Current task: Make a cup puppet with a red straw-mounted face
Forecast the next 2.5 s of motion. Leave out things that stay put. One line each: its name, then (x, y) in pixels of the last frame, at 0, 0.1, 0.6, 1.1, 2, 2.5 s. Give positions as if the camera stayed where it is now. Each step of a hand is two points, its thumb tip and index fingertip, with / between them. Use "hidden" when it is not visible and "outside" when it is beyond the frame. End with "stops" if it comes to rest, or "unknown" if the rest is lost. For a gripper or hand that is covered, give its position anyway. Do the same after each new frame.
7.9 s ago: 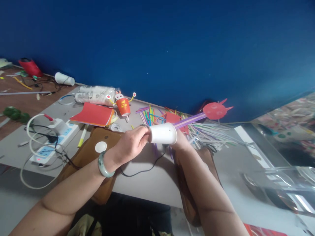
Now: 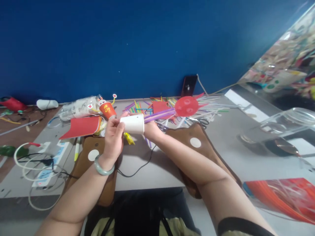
white paper cup: (132, 125) (133, 125) (135, 123) (138, 115) (145, 118) (134, 123)
red paper face on purple straws: hidden (172, 112) (172, 108) (177, 103) (163, 103) hidden
left hand: (122, 122)/(121, 123) (118, 121)/(121, 123) (123, 130)/(119, 117) (118, 130)/(109, 128) (114, 128)/(108, 127) (127, 126)/(121, 115)

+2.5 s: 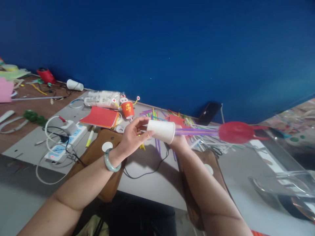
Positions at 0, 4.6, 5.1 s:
white paper cup: (161, 131) (165, 136) (165, 138)
left hand: (154, 132)/(149, 120) (159, 145)/(156, 130) (160, 147)/(156, 131)

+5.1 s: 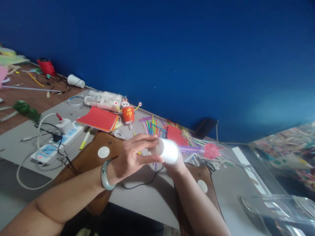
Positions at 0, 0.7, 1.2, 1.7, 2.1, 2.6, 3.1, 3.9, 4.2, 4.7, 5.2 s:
red paper face on purple straws: (201, 151) (197, 150) (196, 148) (198, 152) (204, 152) (216, 156) (214, 157) (205, 146) (211, 148) (214, 153) (217, 160)
left hand: (162, 161)/(160, 144) (154, 145)/(158, 141) (154, 147)/(158, 144) (156, 149)/(158, 145) (155, 147)/(158, 143) (153, 142)/(155, 141) (149, 143)/(154, 143) (148, 142)/(152, 143) (150, 142)/(152, 143) stops
right hand: (155, 145)/(151, 140) (159, 143)/(153, 136) (158, 146)/(155, 138) (159, 145)/(156, 139) (162, 144)/(158, 139) (160, 146)/(160, 139) (164, 144)/(160, 139) (154, 147)/(154, 140) (158, 144)/(158, 140) unknown

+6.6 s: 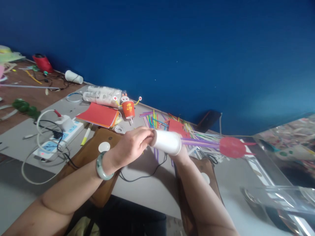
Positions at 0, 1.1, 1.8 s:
red paper face on purple straws: (216, 145) (220, 153) (213, 138)

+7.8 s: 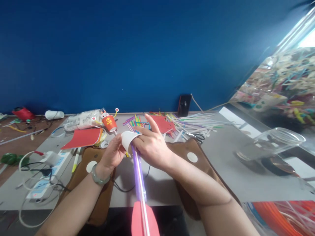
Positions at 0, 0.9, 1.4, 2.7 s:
red paper face on purple straws: (141, 197) (132, 199) (125, 196) hidden
left hand: (122, 135)/(125, 136) (121, 133)/(124, 136) (121, 133)/(124, 134) (123, 143)/(124, 134)

